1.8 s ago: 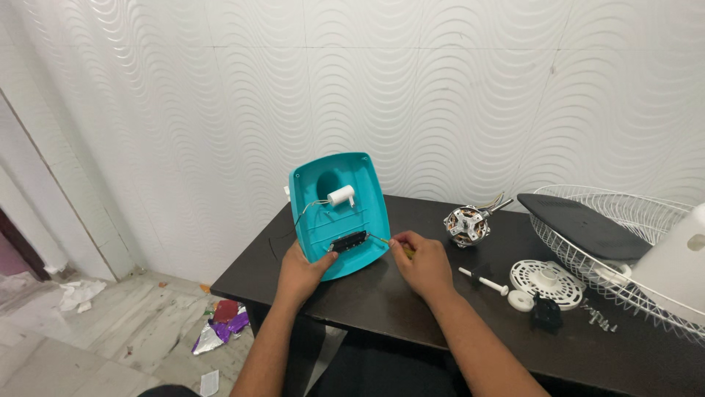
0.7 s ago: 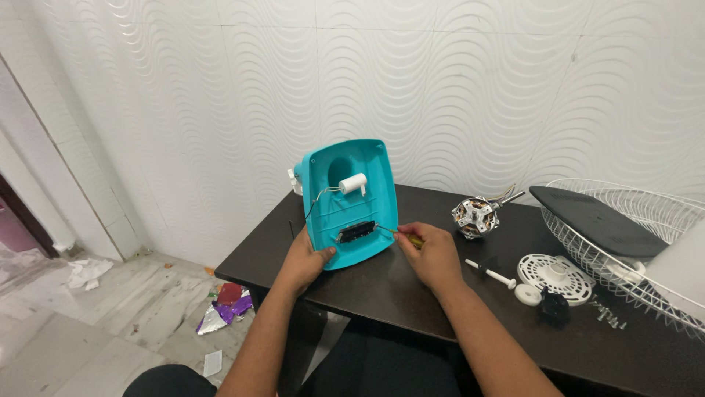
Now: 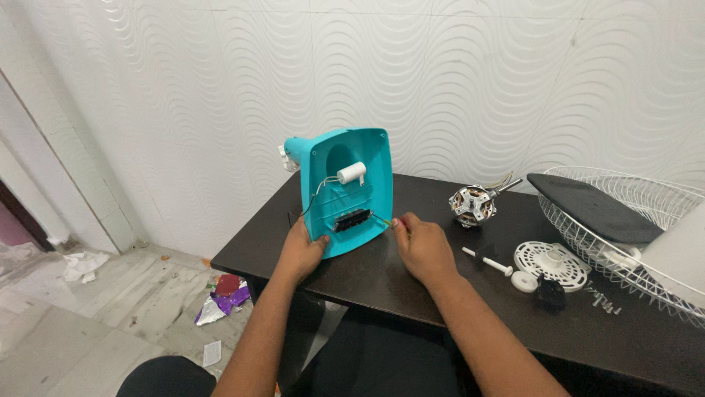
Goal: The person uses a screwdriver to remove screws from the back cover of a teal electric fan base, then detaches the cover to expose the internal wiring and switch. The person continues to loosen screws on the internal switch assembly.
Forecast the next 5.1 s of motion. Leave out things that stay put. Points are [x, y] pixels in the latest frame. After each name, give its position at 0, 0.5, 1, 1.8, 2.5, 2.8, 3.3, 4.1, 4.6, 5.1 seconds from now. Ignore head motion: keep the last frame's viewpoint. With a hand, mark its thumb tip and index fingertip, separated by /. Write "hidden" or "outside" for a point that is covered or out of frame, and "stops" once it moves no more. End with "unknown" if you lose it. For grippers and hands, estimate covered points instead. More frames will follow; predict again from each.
yellow-handled screwdriver: [391, 225] [398, 226] [398, 225] [402, 224] [400, 230] [398, 233] [399, 226] [400, 232] stops
right hand: [393, 223]/[399, 224] [387, 223]/[392, 216] [389, 226]/[397, 220] [393, 219]/[398, 225] [389, 229]/[392, 226] [387, 230]/[389, 228] [390, 228]/[393, 225] [386, 228]/[385, 226] [386, 234]/[391, 227] [387, 231]/[396, 230]

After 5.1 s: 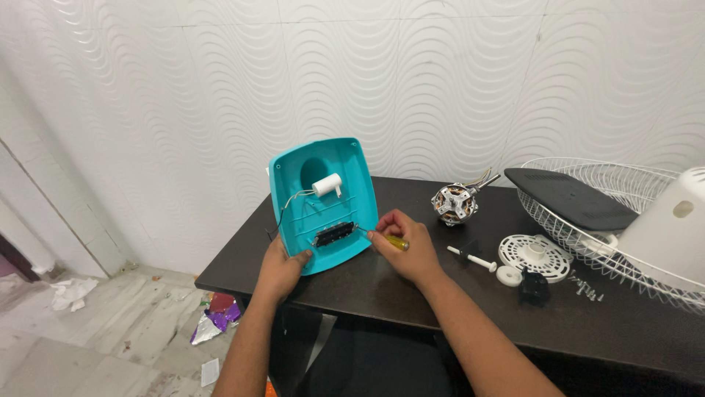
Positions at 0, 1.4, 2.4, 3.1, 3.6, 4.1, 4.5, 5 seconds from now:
yellow-handled screwdriver: [386, 238] [415, 230] hidden hidden hidden hidden hidden hidden
white plastic gear: [509, 276] [509, 276] [509, 290] [481, 256] [466, 238] stops
left hand: [309, 253]/[302, 228] [310, 256]/[305, 235] [312, 260]/[307, 242] [310, 258]/[307, 238] stops
right hand: [371, 235]/[380, 233] [388, 219]/[394, 228] [484, 304]/[513, 264] [418, 222]/[419, 214] [363, 242]/[374, 244] stops

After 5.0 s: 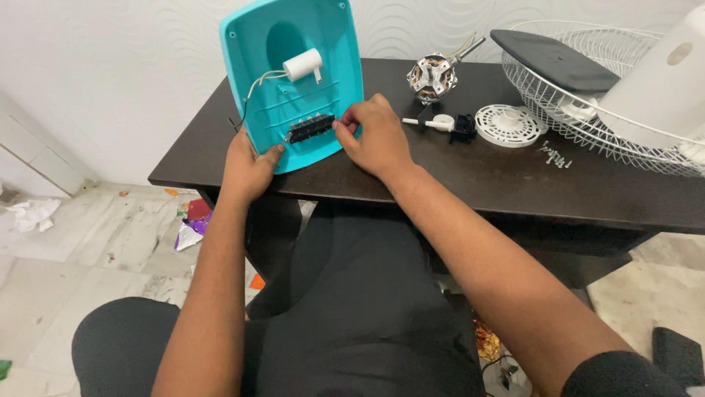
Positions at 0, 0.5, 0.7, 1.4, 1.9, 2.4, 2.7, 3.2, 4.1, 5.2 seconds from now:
teal fan base: [293, 84] [294, 83] [295, 90] [293, 90] [289, 94] [280, 87] [276, 87] [277, 94] [287, 96] [293, 90]
small metal screw: [336, 122] [337, 119] [336, 121] [352, 118] [472, 138] [591, 175] [596, 172] [597, 179] hidden hidden
left hand: [280, 147]/[268, 120] [278, 146]/[267, 119] [277, 148]/[268, 124] [278, 149]/[265, 123] [277, 153]/[266, 136] [277, 149]/[265, 136] [272, 151]/[256, 139] [272, 153]/[256, 141] [276, 155]/[264, 139] [279, 148]/[265, 122]
right hand: [337, 124]/[347, 127] [338, 125]/[346, 122] [337, 128]/[347, 122] [351, 119]/[360, 117] [477, 143]/[480, 134] [593, 175]/[603, 172] [595, 174]/[610, 160] [588, 206]/[604, 187] [566, 201]/[595, 184] [380, 148]/[378, 140]

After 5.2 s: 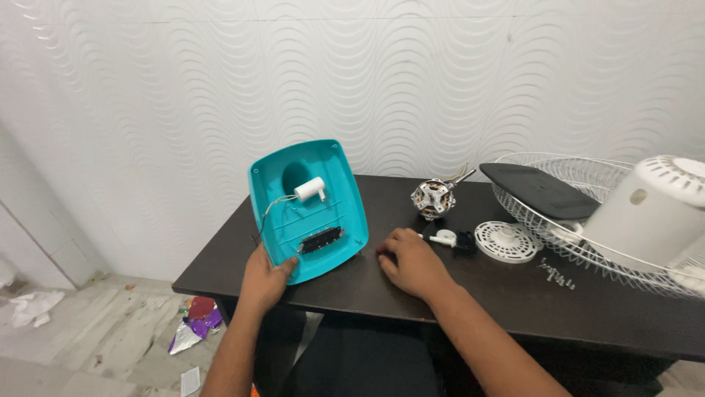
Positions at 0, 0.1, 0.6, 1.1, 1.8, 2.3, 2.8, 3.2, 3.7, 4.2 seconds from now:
yellow-handled screwdriver: hidden hidden hidden [362, 248] [361, 242] [370, 248] [374, 257] [391, 220] [367, 241] [336, 244]
right hand: [384, 261]/[382, 253] [382, 260]/[382, 251] [397, 250]/[396, 239] [371, 266]/[368, 256] [369, 265]/[362, 250] [372, 256]/[377, 244] [370, 266]/[379, 250] [387, 234]/[399, 230] [354, 244]/[356, 235] [331, 248]/[331, 235]

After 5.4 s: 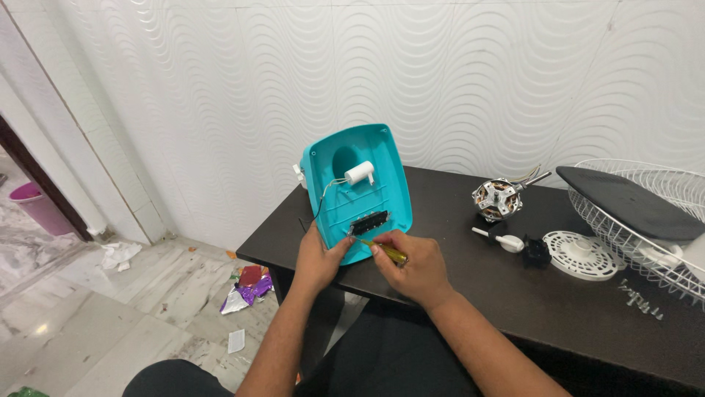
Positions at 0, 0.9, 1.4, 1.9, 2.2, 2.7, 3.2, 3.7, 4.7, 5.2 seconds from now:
teal fan base: [358, 193] [353, 189] [355, 190] [350, 191] [355, 192] [366, 192] [368, 192] [378, 185] [358, 185] [357, 188]
yellow-handled screwdriver: [379, 247] [382, 246] [382, 246] [380, 246] [382, 247] [389, 252] [390, 253] [418, 283] hidden hidden
left hand: [352, 238]/[334, 219] [345, 236]/[327, 210] [342, 234]/[326, 208] [337, 235]/[325, 214] [339, 235]/[324, 211] [346, 237]/[331, 213] [347, 241]/[333, 219] [352, 234]/[339, 211] [344, 238]/[331, 213] [342, 239]/[329, 212]
right hand: [374, 249]/[376, 243] [372, 249]/[372, 237] [372, 251]/[373, 242] [370, 250]/[373, 241] [373, 245]/[378, 246] [381, 250]/[384, 238] [382, 259]/[384, 245] [411, 278]/[411, 271] [499, 315]/[482, 297] [511, 301]/[491, 284]

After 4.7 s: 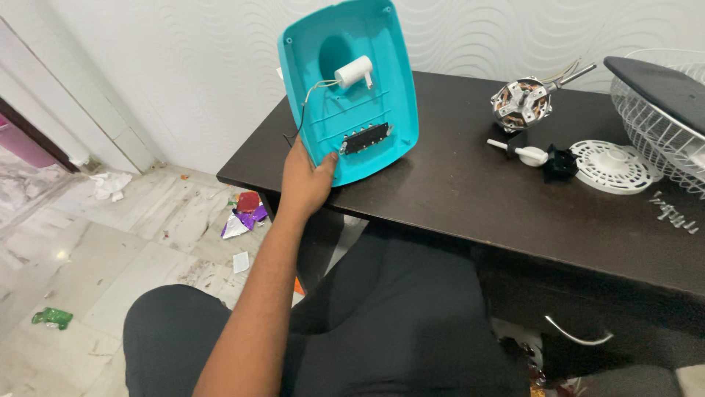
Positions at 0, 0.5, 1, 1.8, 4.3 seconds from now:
teal fan base: [349, 90] [348, 94] [348, 108] [343, 93] [337, 53]
yellow-handled screwdriver: hidden hidden outside [402, 150] hidden
left hand: [333, 155]/[318, 126] [331, 157]/[315, 125] [332, 160]/[321, 130] [324, 152]/[308, 123] [306, 109]/[298, 82]
right hand: [512, 236]/[491, 215] [532, 218]/[506, 199] [548, 212]/[515, 194] [392, 139]/[391, 146] unknown

